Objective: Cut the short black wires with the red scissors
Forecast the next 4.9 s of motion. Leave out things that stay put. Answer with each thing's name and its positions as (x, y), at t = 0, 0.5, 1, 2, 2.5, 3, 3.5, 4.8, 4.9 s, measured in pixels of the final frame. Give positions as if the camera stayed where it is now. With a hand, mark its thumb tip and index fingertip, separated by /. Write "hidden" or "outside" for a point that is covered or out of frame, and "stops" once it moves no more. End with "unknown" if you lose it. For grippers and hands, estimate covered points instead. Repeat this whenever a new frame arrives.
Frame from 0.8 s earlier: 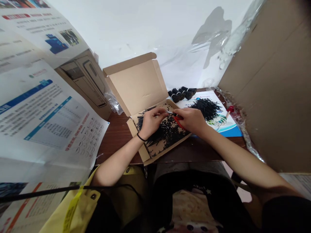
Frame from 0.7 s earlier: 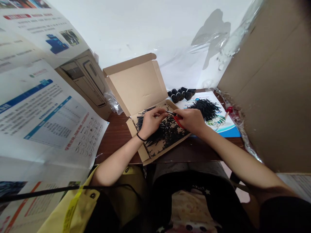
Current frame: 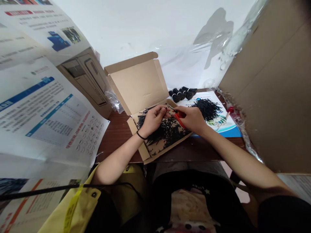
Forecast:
red scissors: (177, 117) (177, 116) (176, 116) (176, 119) (176, 119) (179, 115) (178, 117) (196, 107) (195, 108)
left hand: (167, 107)/(170, 111) (169, 110)/(166, 111) (164, 105)/(166, 110) (169, 111)/(165, 110) (170, 112)/(165, 111) (167, 107)/(167, 109) (169, 110)/(173, 110) (170, 119)/(167, 122) (168, 123)/(165, 122)
right hand: (173, 115)/(173, 112) (173, 115)/(173, 112) (172, 115)/(173, 114) (172, 116)/(171, 113) (171, 116)/(171, 113) (173, 113)/(172, 113) (168, 120)/(167, 109) (192, 106)/(194, 105) (191, 106)/(194, 106)

